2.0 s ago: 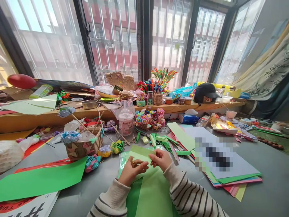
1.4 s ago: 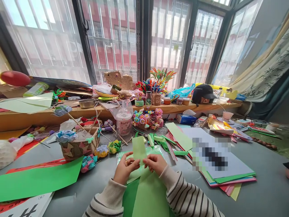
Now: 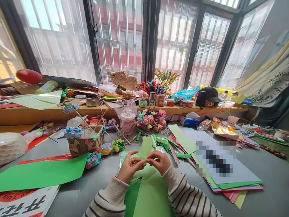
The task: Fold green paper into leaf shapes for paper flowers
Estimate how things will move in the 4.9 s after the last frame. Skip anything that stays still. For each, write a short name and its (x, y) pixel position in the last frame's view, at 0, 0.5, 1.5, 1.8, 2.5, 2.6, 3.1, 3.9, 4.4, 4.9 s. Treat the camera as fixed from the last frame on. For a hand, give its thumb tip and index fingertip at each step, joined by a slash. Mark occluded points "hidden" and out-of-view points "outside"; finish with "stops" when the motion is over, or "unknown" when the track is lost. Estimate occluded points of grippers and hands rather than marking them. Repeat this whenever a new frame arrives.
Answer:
small light green paper piece: (146, 149) (144, 150) (144, 149) (145, 151) (151, 150) (151, 149) (150, 152) (151, 156) (144, 173) (146, 173)
left hand: (145, 160)/(138, 153) (147, 165)/(139, 154) (147, 163)/(139, 156) (148, 167)/(139, 157) (146, 170)/(141, 157) (147, 168)/(141, 157) (146, 167)/(141, 156) (147, 172)/(144, 158) (145, 162)/(144, 162) (144, 159)/(144, 163)
right hand: (147, 160)/(147, 161) (146, 161)/(147, 156) (147, 158)/(149, 163) (146, 164)/(146, 167) (148, 159)/(151, 165) (148, 159)/(151, 165) (146, 165)/(146, 168) (151, 158)/(150, 161) (147, 162)/(148, 165) (149, 160)/(145, 160)

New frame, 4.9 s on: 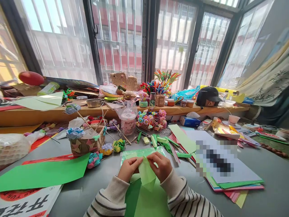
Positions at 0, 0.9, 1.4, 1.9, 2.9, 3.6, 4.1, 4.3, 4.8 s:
small light green paper piece: (147, 172) (145, 177) (145, 178) (146, 176) (145, 183) (145, 182) (146, 179) (146, 177) (145, 180)
left hand: (145, 159)/(145, 163) (144, 159)/(143, 163) (146, 160)/(145, 165) (148, 162)/(147, 165) (150, 170)/(150, 173) (150, 167)/(148, 170) (149, 165)/(149, 166) (149, 164)/(148, 166) (146, 161)/(144, 163)
right hand: (150, 160)/(146, 160) (148, 163)/(144, 163) (147, 162)/(150, 166) (148, 160)/(151, 165) (149, 161)/(152, 167) (148, 159)/(151, 166) (149, 160)/(149, 162) (149, 161)/(149, 163) (148, 165)/(148, 168)

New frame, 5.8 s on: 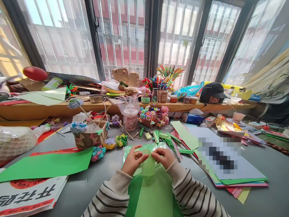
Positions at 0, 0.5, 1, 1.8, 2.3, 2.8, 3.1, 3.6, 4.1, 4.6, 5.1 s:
small light green paper piece: (148, 164) (149, 154) (143, 150) (143, 149) (146, 147) (146, 146) (147, 146) (145, 145) (145, 145) (147, 146) (150, 145)
left hand: (146, 154)/(141, 146) (148, 153)/(145, 148) (145, 153)/(139, 147) (147, 155)/(140, 148) (146, 155)/(140, 146) (148, 156)/(140, 145) (149, 158)/(142, 147) (149, 158)/(141, 147) (150, 158)/(142, 148) (151, 159)/(144, 149) (150, 158)/(141, 148)
right hand: (151, 154)/(153, 159) (153, 149)/(156, 153) (146, 157)/(148, 160) (153, 156)/(148, 156) (149, 158)/(147, 158) (149, 155)/(149, 155) (149, 155)/(150, 155) (150, 153)/(151, 151) (149, 151)/(150, 155) (148, 154)/(152, 157) (149, 152)/(154, 159)

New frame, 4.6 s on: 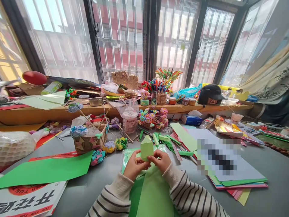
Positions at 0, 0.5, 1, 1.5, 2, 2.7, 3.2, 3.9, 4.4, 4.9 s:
small light green paper piece: (147, 149) (150, 148) (149, 149) (147, 148) (154, 162) (149, 156) (149, 159) stops
left hand: (152, 162)/(144, 152) (150, 161)/(141, 151) (151, 162)/(142, 152) (150, 161)/(141, 152) (151, 175)/(148, 159) (145, 157)/(144, 156) (147, 157)/(147, 154) (147, 155)/(146, 156) stops
right hand: (149, 157)/(152, 160) (149, 155)/(154, 162) (149, 155)/(155, 162) (150, 154)/(153, 159) (157, 148)/(156, 150) (155, 152)/(155, 152) (154, 155)/(151, 153) (152, 157)/(149, 156) (152, 155)/(150, 157) (151, 154)/(150, 157)

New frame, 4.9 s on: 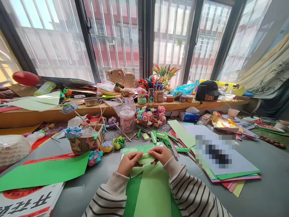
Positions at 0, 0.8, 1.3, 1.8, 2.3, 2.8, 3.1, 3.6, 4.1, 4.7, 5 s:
small light green paper piece: (146, 159) (147, 160) (146, 161) (144, 159) (144, 158) (144, 157) (145, 157) (146, 160) (150, 158) (140, 151) (141, 154)
left hand: (144, 154)/(146, 155) (145, 156)/(146, 157) (145, 156)/(145, 159) (141, 153)/(141, 158) (141, 152)/(140, 156) (139, 151)/(139, 154) (141, 153)/(141, 156) (143, 155)/(143, 158) (147, 160)/(146, 161) (145, 156)/(144, 155) (143, 156)/(142, 154)
right hand: (148, 152)/(148, 155) (147, 153)/(149, 156) (147, 155)/(148, 157) (148, 153)/(149, 157) (148, 152)/(151, 156) (151, 149)/(153, 153) (149, 152)/(151, 154) (149, 154)/(150, 157) (152, 147)/(152, 149) (146, 154)/(149, 157) (147, 155)/(150, 155)

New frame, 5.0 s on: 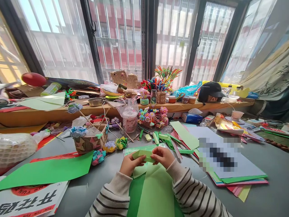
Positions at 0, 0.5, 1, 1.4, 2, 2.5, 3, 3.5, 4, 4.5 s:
right hand: (150, 156)/(153, 155) (149, 155)/(151, 155) (150, 154)/(152, 154) (151, 153)/(149, 152) (150, 154)/(148, 154) (151, 153)/(149, 153) (150, 154)/(148, 153) (149, 154)/(148, 153) (151, 152)/(148, 151) (149, 155)/(149, 155)

